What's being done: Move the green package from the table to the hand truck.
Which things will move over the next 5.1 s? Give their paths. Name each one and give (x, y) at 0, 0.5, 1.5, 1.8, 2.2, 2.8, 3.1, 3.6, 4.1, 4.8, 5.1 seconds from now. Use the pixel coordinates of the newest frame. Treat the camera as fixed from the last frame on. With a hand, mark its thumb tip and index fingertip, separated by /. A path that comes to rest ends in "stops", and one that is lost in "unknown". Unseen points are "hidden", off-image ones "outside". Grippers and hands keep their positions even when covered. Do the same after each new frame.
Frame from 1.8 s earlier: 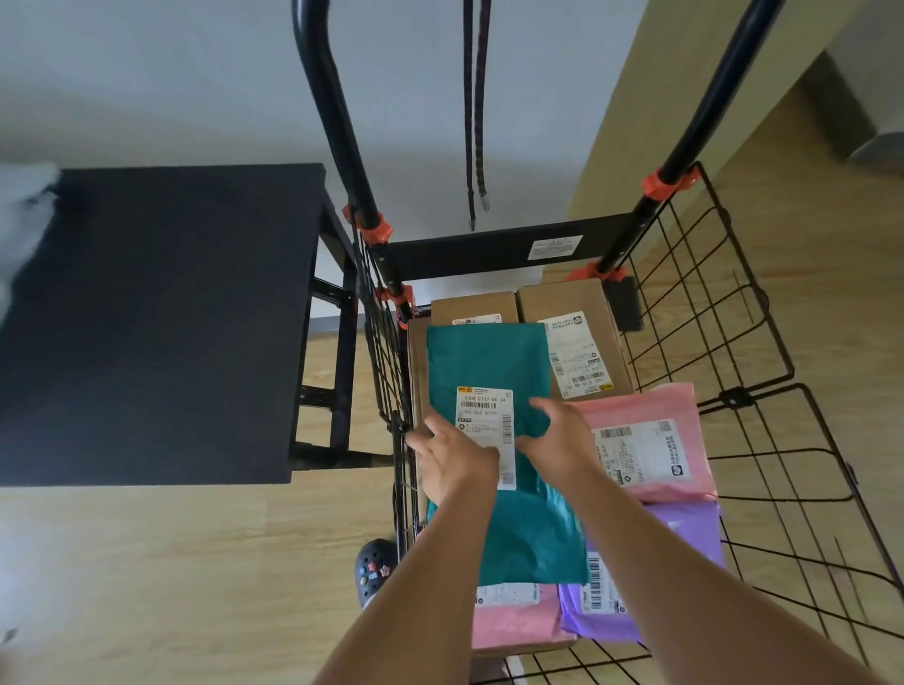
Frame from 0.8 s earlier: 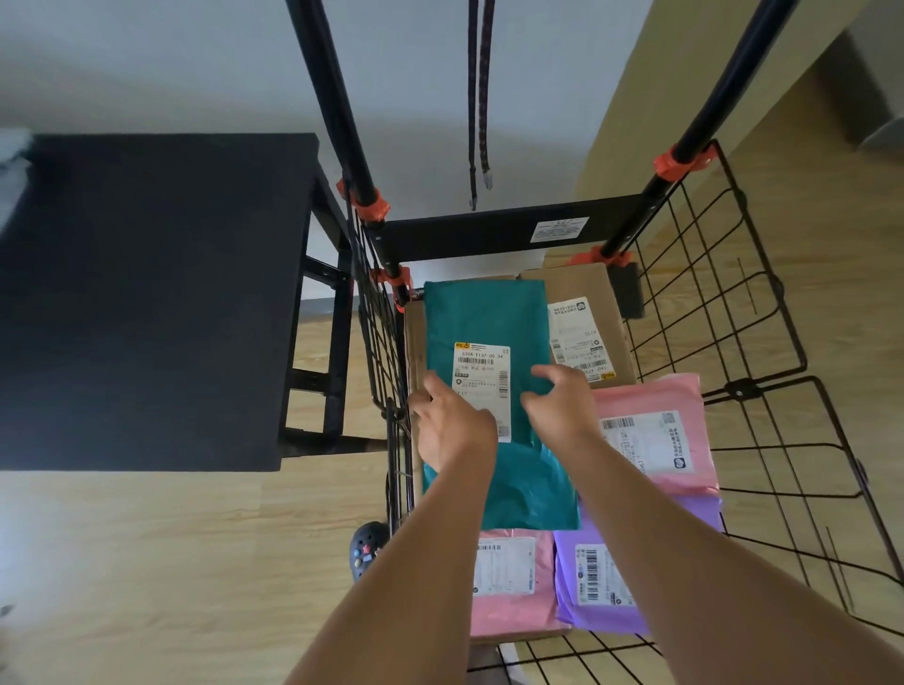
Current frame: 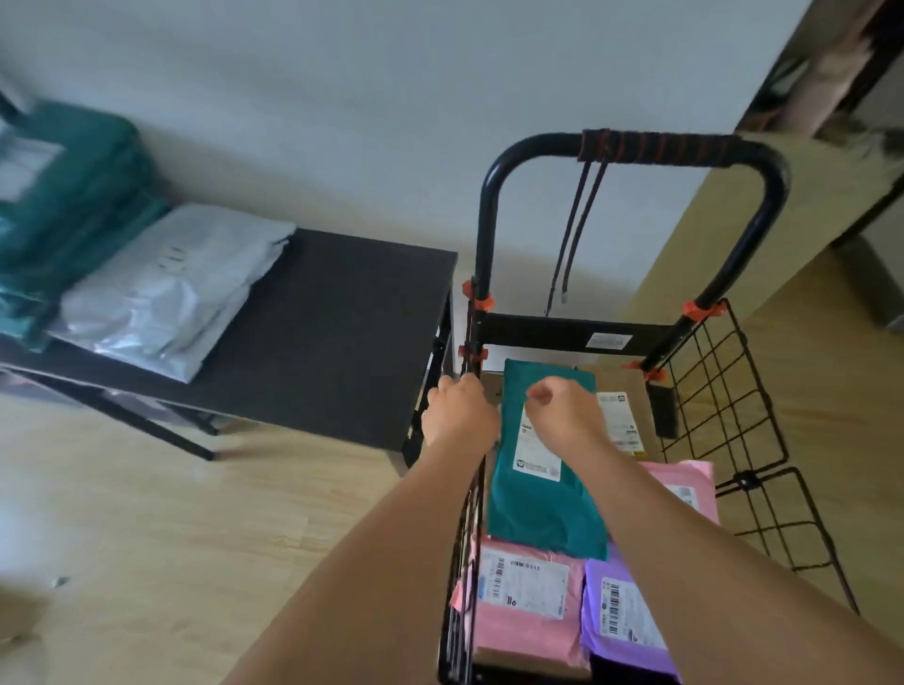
green package with barcode label: (49, 162) (49, 162) (49, 162) (49, 162) (49, 162) (42, 197) (47, 200) (26, 184) (79, 197) (228, 378) (315, 479)
left hand: (479, 401)/(474, 381) (269, 406)/(273, 391) outside outside outside outside outside outside (59, 135)/(62, 141) (234, 295)/(238, 282) (329, 384)/(335, 356)
right hand: (532, 395)/(527, 390) (317, 388)/(315, 391) outside (9, 277)/(18, 291) (46, 186)/(83, 190) (64, 173)/(91, 182) (62, 174)/(98, 180) (46, 154)/(58, 165) (96, 168)/(119, 183) (275, 360)/(294, 376) (378, 470)/(405, 480)

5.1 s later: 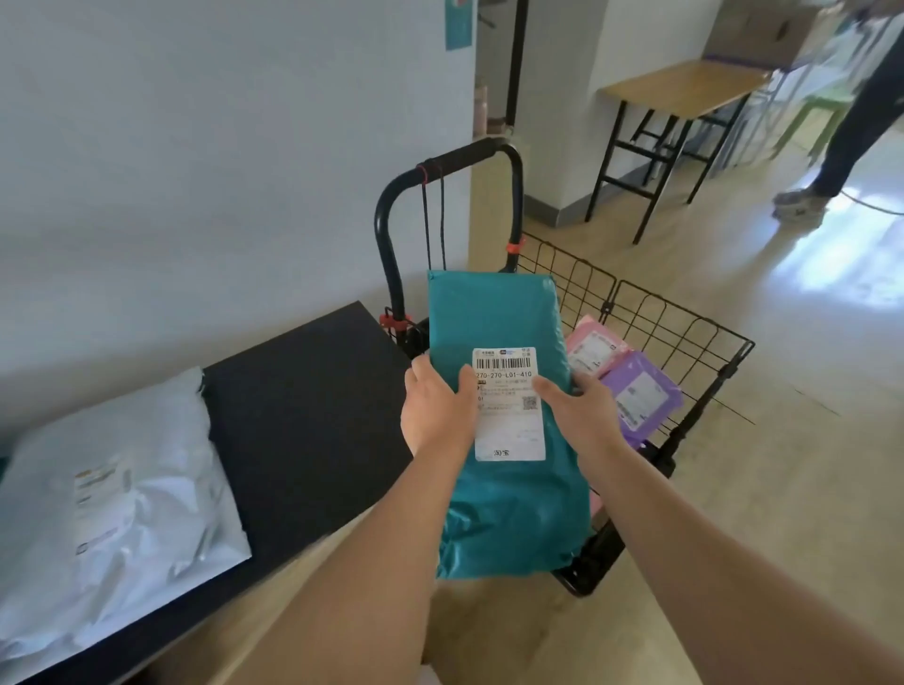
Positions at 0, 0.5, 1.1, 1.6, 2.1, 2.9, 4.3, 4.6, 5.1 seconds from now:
green package with barcode label: (506, 421) (579, 358) (603, 324) (586, 328) (568, 341) stops
left hand: (462, 363)/(432, 359) (541, 313)/(511, 310) (564, 307)/(545, 319) (554, 334)/(535, 334) (543, 354)/(515, 339) (536, 356)/(509, 350) (389, 578)/(374, 560) (297, 660)/(285, 644) (89, 665)/(78, 661)
right hand: (537, 376)/(545, 376) (602, 325)/(617, 319) (618, 298)/(622, 287) (591, 309)/(586, 303) (572, 328)/(569, 317) (548, 342)/(539, 336) (417, 509)/(414, 511) (332, 572)/(334, 577) (129, 583)/(143, 591)

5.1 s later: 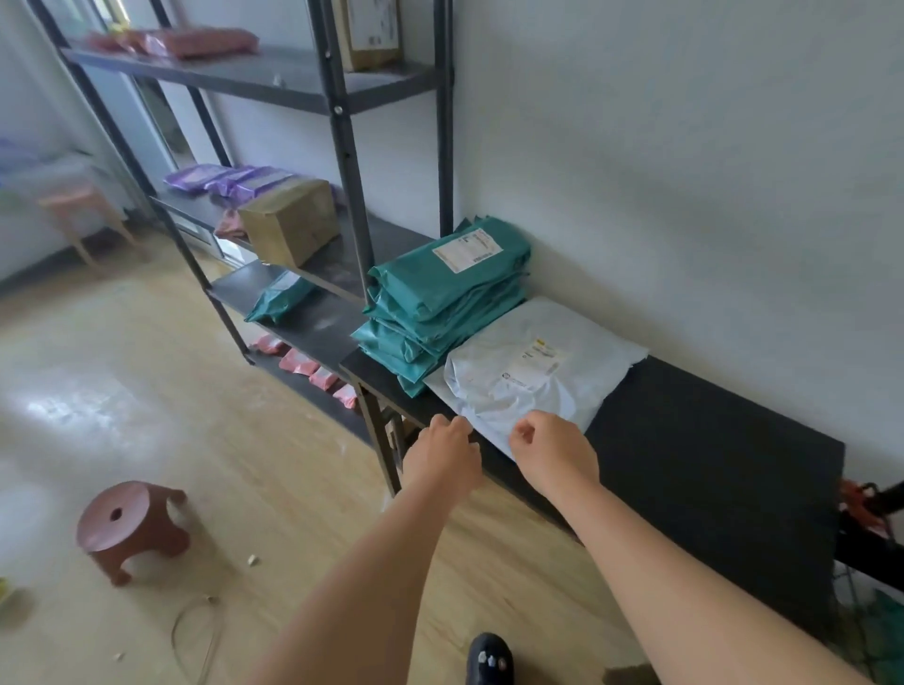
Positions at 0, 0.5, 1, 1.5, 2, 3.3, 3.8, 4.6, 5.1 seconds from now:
narrow green package with red-marked label: (452, 266) (452, 266) (452, 266) (459, 272) (459, 269) (666, 444) outside outside outside
left hand: (470, 433)/(467, 424) (462, 322)/(461, 324) (440, 262)/(440, 258) (442, 250)/(432, 248) (457, 243)/(444, 240) (710, 395)/(680, 406) outside outside outside
right hand: (519, 425)/(516, 436) (503, 325)/(501, 333) (474, 276)/(488, 279) (477, 267)/(485, 275) (473, 255)/(476, 260) (708, 424)/(723, 449) outside outside outside

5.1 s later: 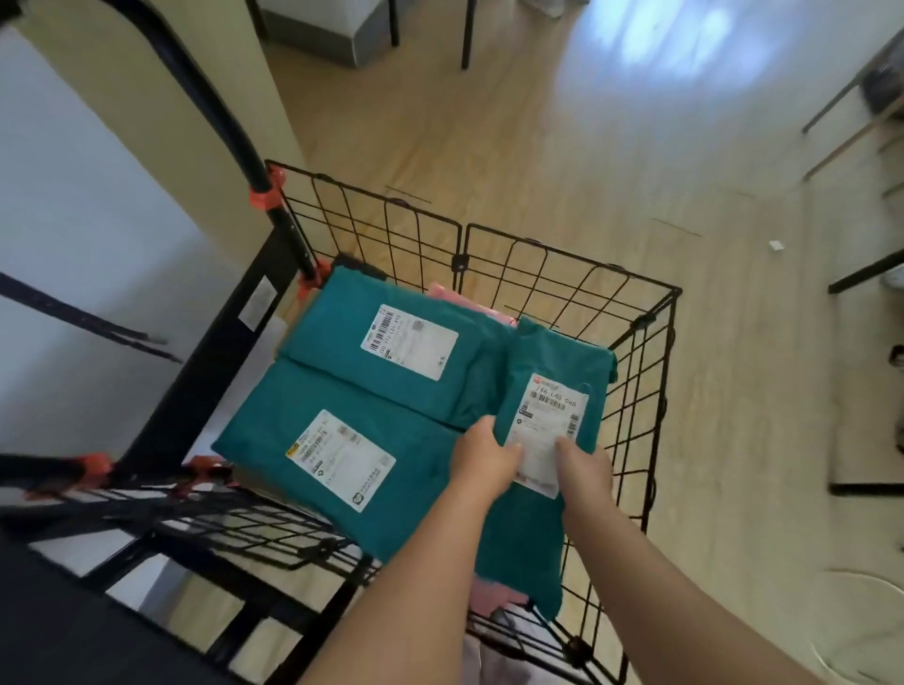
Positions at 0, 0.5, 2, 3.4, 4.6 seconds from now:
narrow green package with red-marked label: (538, 459) (540, 455) (571, 507) stops
left hand: (516, 441)/(513, 432) (518, 445)/(488, 428) (402, 510)/(389, 477) unknown
right hand: (559, 445)/(559, 439) (549, 444)/(559, 449) (471, 468)/(461, 446) unknown

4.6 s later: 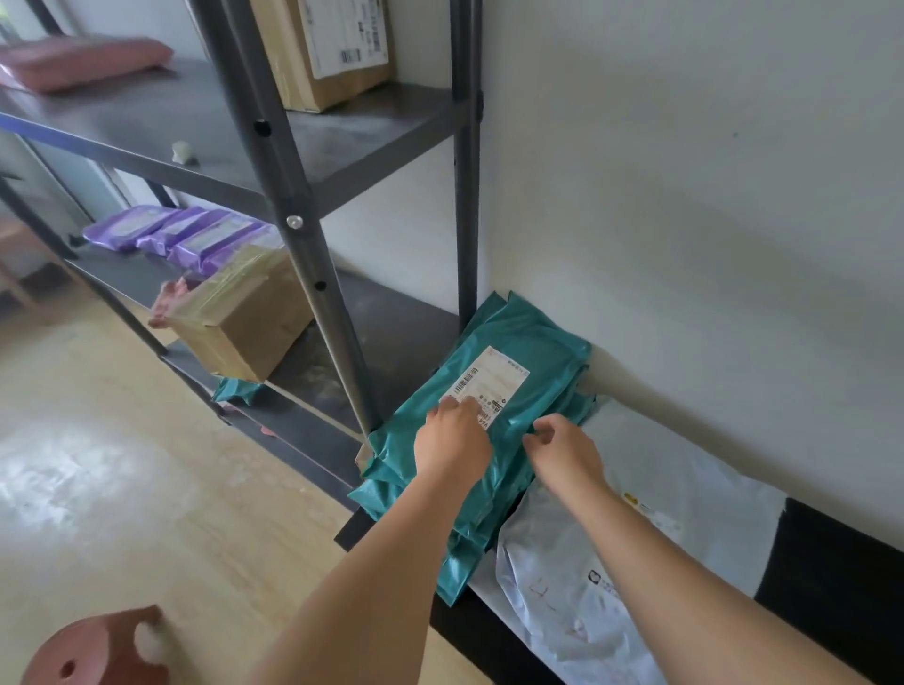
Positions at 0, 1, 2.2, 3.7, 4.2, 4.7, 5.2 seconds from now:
wide green package with red-marked label: (483, 400) (492, 415) (567, 464) hidden outside outside outside
left hand: (466, 423)/(472, 407) (482, 389)/(457, 357) (560, 393)/(541, 399) outside outside outside outside
right hand: (530, 430)/(536, 417) (517, 406)/(531, 407) (601, 459)/(607, 447) unknown

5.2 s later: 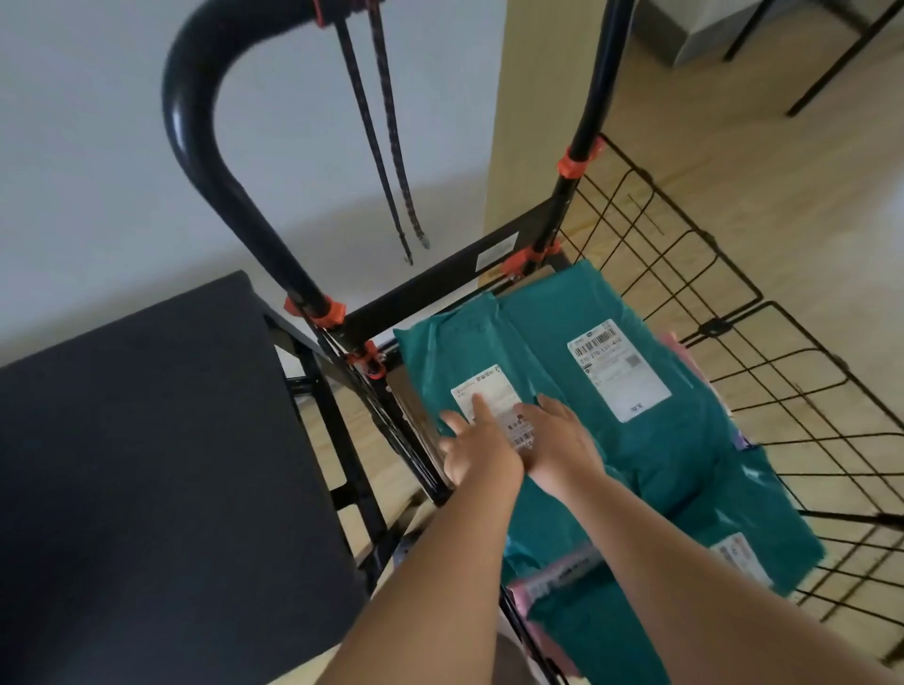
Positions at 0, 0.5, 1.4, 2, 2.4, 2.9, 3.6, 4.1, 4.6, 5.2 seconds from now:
wide green package with red-marked label: (501, 431) (482, 426) (482, 426) (482, 426) (482, 426) hidden hidden hidden hidden hidden
left hand: (497, 467)/(468, 388) (492, 468)/(463, 387) (412, 472)/(403, 410) outside/(39, 606) outside outside outside outside outside outside
right hand: (516, 452)/(518, 398) (513, 462)/(515, 402) (477, 441)/(459, 415) (111, 631)/(121, 614) outside outside outside outside outside outside

